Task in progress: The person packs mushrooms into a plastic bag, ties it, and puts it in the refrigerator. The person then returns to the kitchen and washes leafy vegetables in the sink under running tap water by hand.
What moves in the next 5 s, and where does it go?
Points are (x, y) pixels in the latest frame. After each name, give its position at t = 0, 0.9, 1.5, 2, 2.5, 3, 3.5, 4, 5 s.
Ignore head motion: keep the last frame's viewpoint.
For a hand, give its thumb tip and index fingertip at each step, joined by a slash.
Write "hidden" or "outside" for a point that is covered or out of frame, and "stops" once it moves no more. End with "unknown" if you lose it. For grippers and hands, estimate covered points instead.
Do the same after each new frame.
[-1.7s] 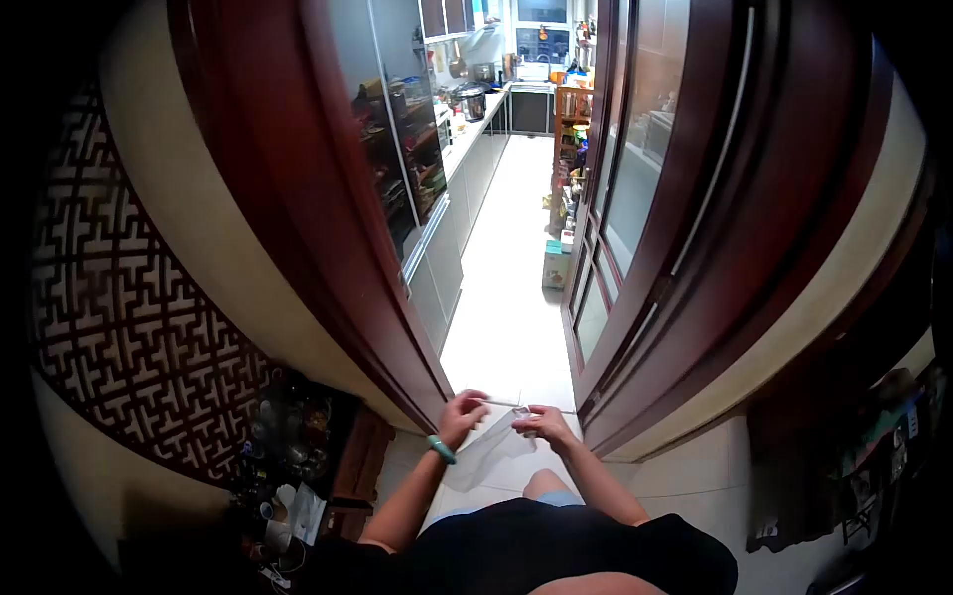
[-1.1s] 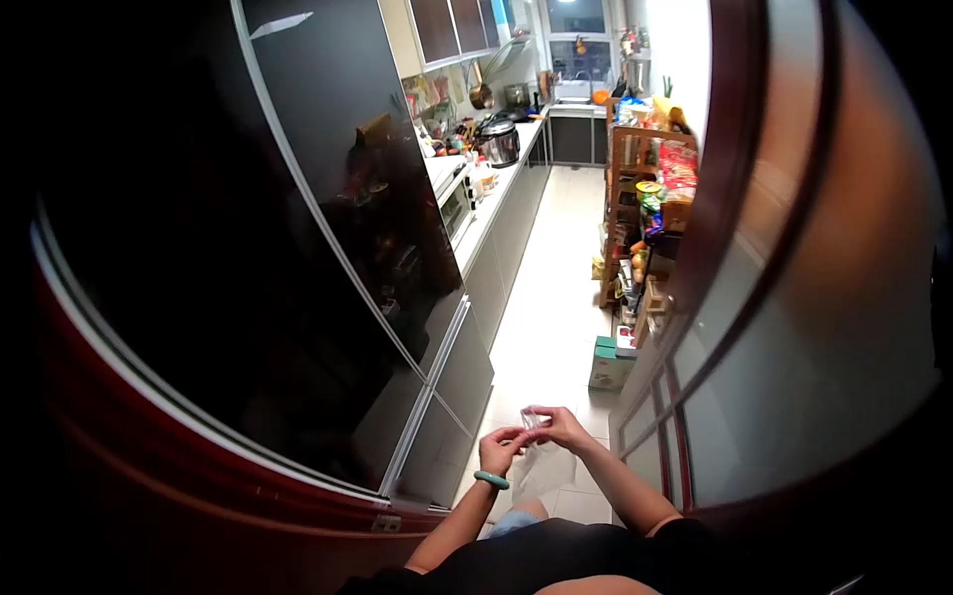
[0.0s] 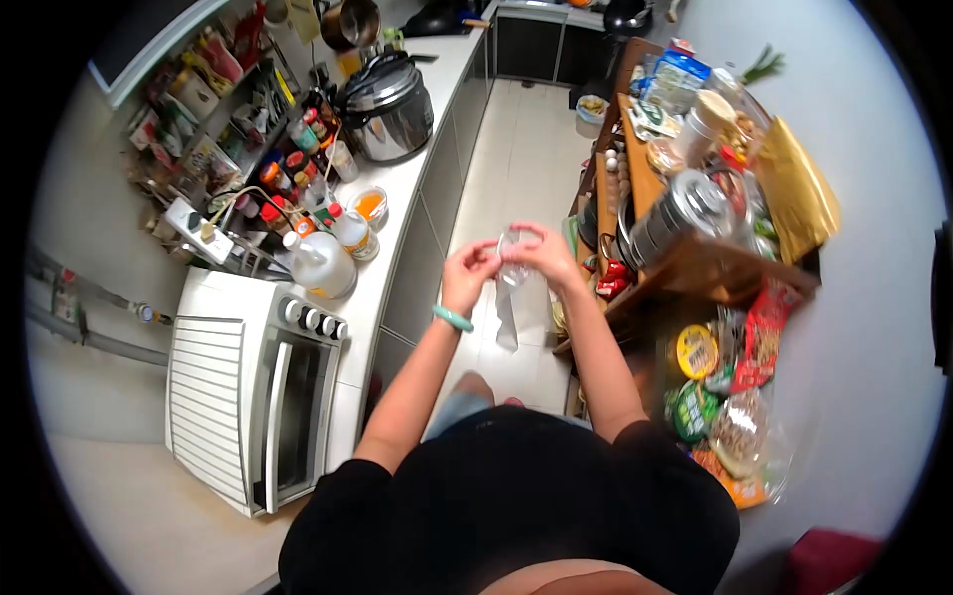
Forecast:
clear plastic bag: (515, 290) (521, 50) (535, 12) (552, 10) (568, 3) outside outside outside outside
pack of leafy greens: hidden hidden (618, 11) (618, 11) (618, 11) (619, 11) (620, 11) (580, 13) (566, 19)
left hand: (497, 260)/(497, 243) (525, 36)/(525, 39) (530, 2)/(532, 2) (546, 2)/(545, 0) (561, 1)/outside outside outside outside outside
right hand: (509, 253)/(509, 228) (528, 40)/(527, 34) (542, 3)/(543, 4) (571, 9)/(569, 10) (577, 2)/(579, 3) (618, 12)/(614, 22) (617, 19)/(619, 20) (590, 15)/(591, 16) outside

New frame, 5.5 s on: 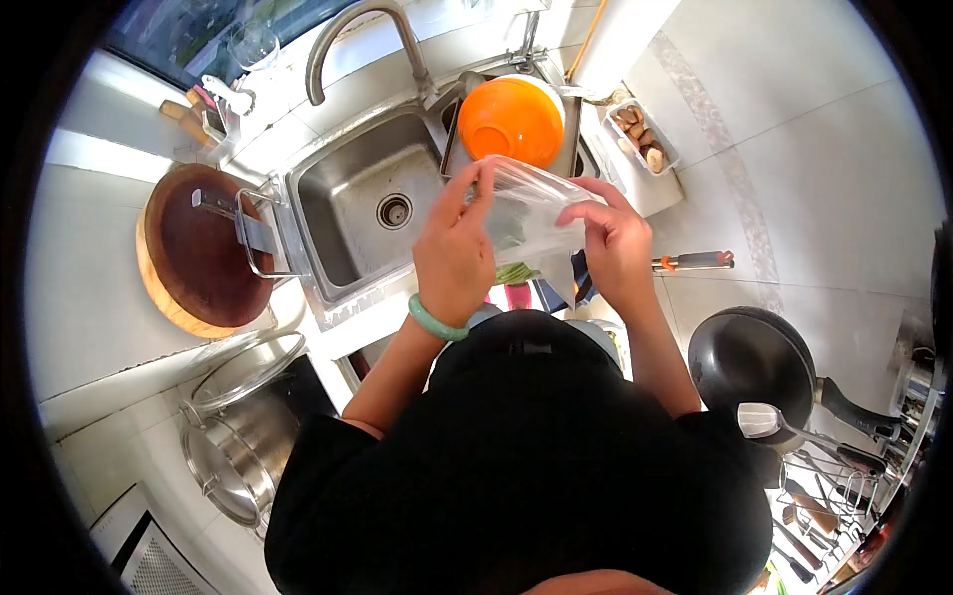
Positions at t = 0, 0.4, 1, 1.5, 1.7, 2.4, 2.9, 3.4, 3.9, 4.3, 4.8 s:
clear plastic bag: (529, 213) (571, 217) (569, 232) (571, 231) (592, 228) (609, 191) (619, 177) (625, 175) (617, 173) (631, 176) (637, 192)
pale-bottomed mushroom: (655, 159) (655, 159) (655, 159) (655, 159) (655, 159) (655, 159) (655, 159) (648, 156) (627, 159) (625, 189) hidden
left hand: (476, 234)/(492, 166) (511, 233)/(539, 164) (538, 206)/(537, 186) (547, 175)/(554, 168) (560, 185)/(572, 172) (586, 182)/(594, 176) (583, 177)/(605, 159) (595, 183)/(613, 158) (600, 184)/(607, 155) (621, 194)/(626, 162) (622, 190)/(627, 164)
right hand: (595, 228)/(567, 205) (629, 243)/(614, 201) (617, 235)/(617, 201) (612, 241)/(618, 224) (647, 223)/(644, 204) (627, 206)/(634, 176) (665, 170)/(671, 161) (657, 160)/(658, 151) (637, 159)/(631, 158) (629, 193)/(638, 190) (634, 141)/(643, 132)

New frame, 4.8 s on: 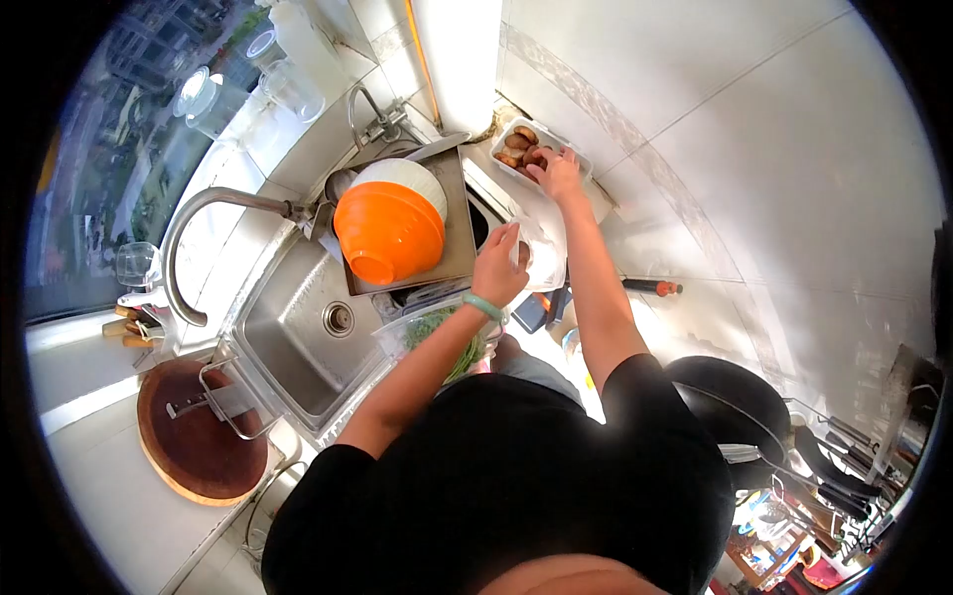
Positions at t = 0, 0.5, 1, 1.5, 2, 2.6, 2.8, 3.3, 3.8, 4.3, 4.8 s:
clear plastic bag: (539, 256) (532, 249) (528, 252) (522, 249) (526, 256) (521, 255) (521, 254) (514, 242) (515, 259) (510, 259) (504, 249)
brown mushroom: (546, 158) (548, 154) (549, 150) (517, 253) hidden hidden hidden hidden hidden hidden hidden
brown mushroom: hidden hidden hidden (510, 155) (510, 155) (515, 152) (512, 145) (508, 248) hidden hidden hidden
brown mushroom: hidden hidden hidden (514, 141) (514, 141) (514, 141) (514, 141) (514, 141) (516, 141) (539, 139) (501, 238)
left hand: (521, 260)/(518, 226) (517, 263)/(510, 220) (508, 259)/(502, 223) (506, 267)/(505, 224) (502, 272)/(502, 229) (497, 269)/(496, 227) (498, 265)/(496, 224) (507, 263)/(500, 223) (497, 267)/(492, 226) (492, 266)/(487, 227) (487, 263)/(487, 226)
right hand: (532, 170)/(539, 154) (522, 153)/(549, 145) (553, 151)/(562, 140) (524, 266)/(526, 247) (504, 173)/(511, 152) (513, 161)/(515, 151) (524, 147)/(525, 142) (514, 254)/(514, 244) (516, 148)/(525, 122) (542, 144)/(564, 129) (509, 250)/(517, 231)

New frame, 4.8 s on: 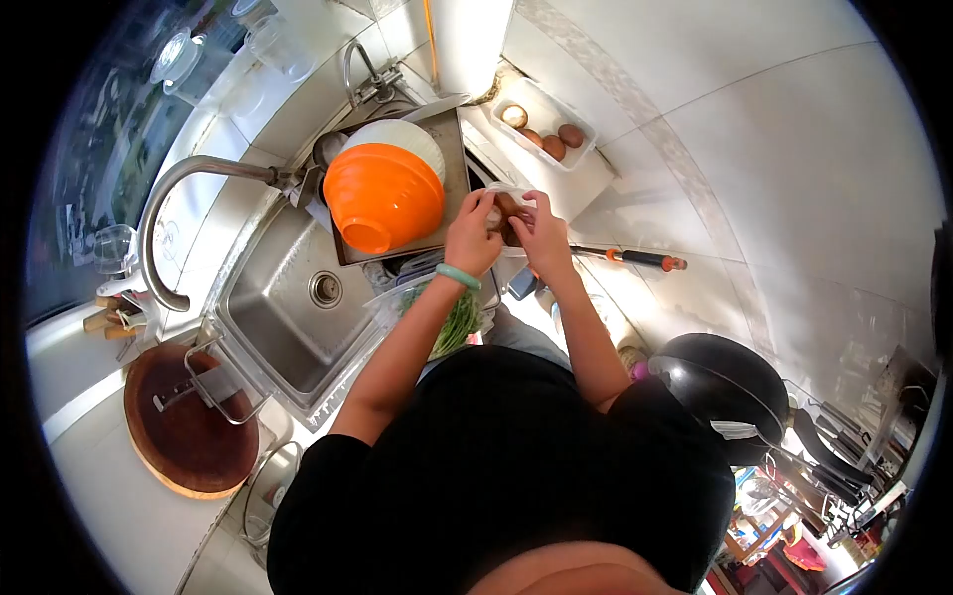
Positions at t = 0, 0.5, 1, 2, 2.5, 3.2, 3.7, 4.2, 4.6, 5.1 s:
brown mushroom: (532, 138) (533, 129) (536, 106) (518, 209) hidden hidden hidden hidden hidden hidden
brown mushroom: (514, 115) (514, 115) (514, 115) (498, 214) hidden hidden hidden hidden hidden hidden
brown mushroom: (570, 135) (570, 135) (570, 135) (570, 135) (570, 135) (574, 129) (565, 117) hidden hidden hidden
right hand: (514, 218)/(523, 198) (523, 135)/(531, 124) (543, 100)/(543, 99) (516, 216)/(509, 197) (544, 202)/(550, 194) (548, 148)/(552, 135) (557, 134)/(565, 120) (523, 200)/(527, 190) (547, 145)/(554, 138) (542, 142)/(559, 137)

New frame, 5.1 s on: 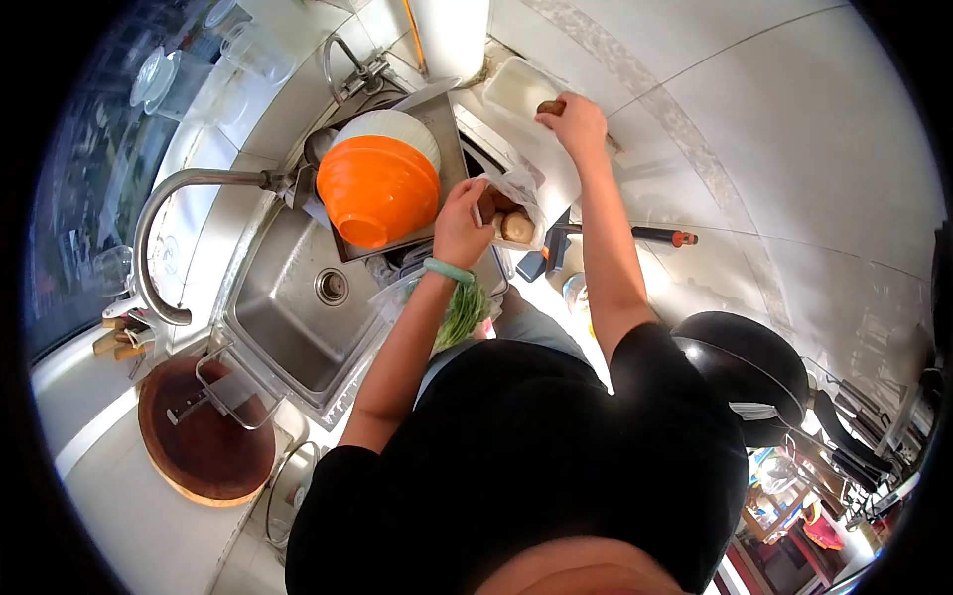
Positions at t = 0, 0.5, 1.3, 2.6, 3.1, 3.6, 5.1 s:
clear plastic bag: (511, 211) (504, 217) (539, 301) (664, 521) (676, 528) (643, 537) (687, 571)
brown mushroom: (551, 109) (492, 221) hidden hidden hidden hidden hidden
left hand: (482, 225)/(483, 181) (480, 225)/(478, 186) (492, 271)/(498, 260) (699, 509)/(690, 505) (693, 516)/(699, 515) (665, 535)/(677, 528) (700, 567)/(699, 567)
right hand: (538, 120)/(556, 113) (528, 204)/(541, 196) (611, 287)/(626, 282) (719, 495)/(705, 494) (684, 528)/(687, 528) (661, 538)/(661, 537) (682, 577)/(681, 578)

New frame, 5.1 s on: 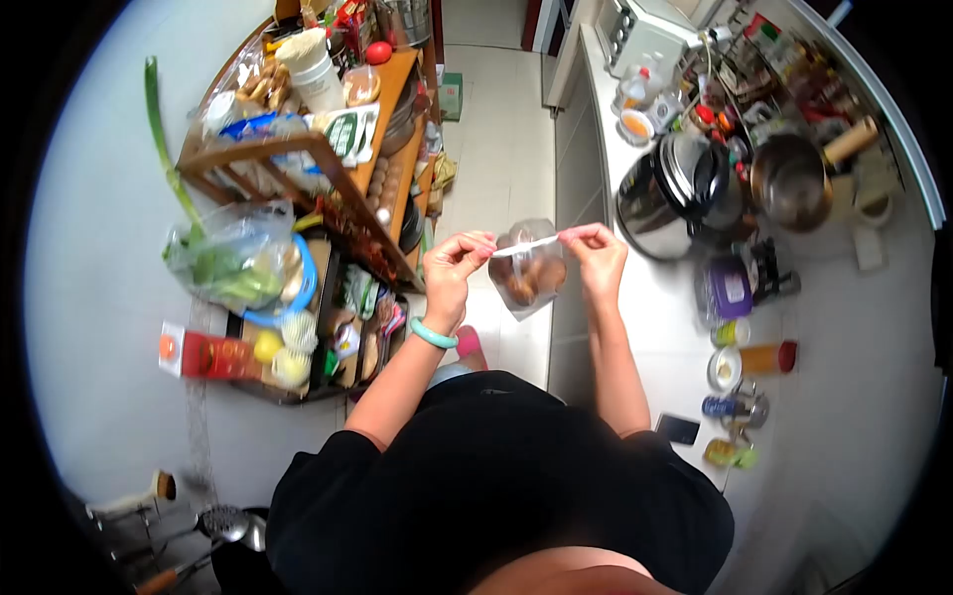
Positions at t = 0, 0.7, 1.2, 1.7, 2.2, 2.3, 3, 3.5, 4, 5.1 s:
clear plastic bag: (527, 269) (546, 22) outside outside outside outside outside outside outside outside
left hand: (491, 251)/(490, 255) (542, 12)/(542, 12) outside outside outside outside outside outside outside outside
right hand: (563, 233)/(568, 233) (548, 2)/outside outside outside outside outside outside outside outside outside

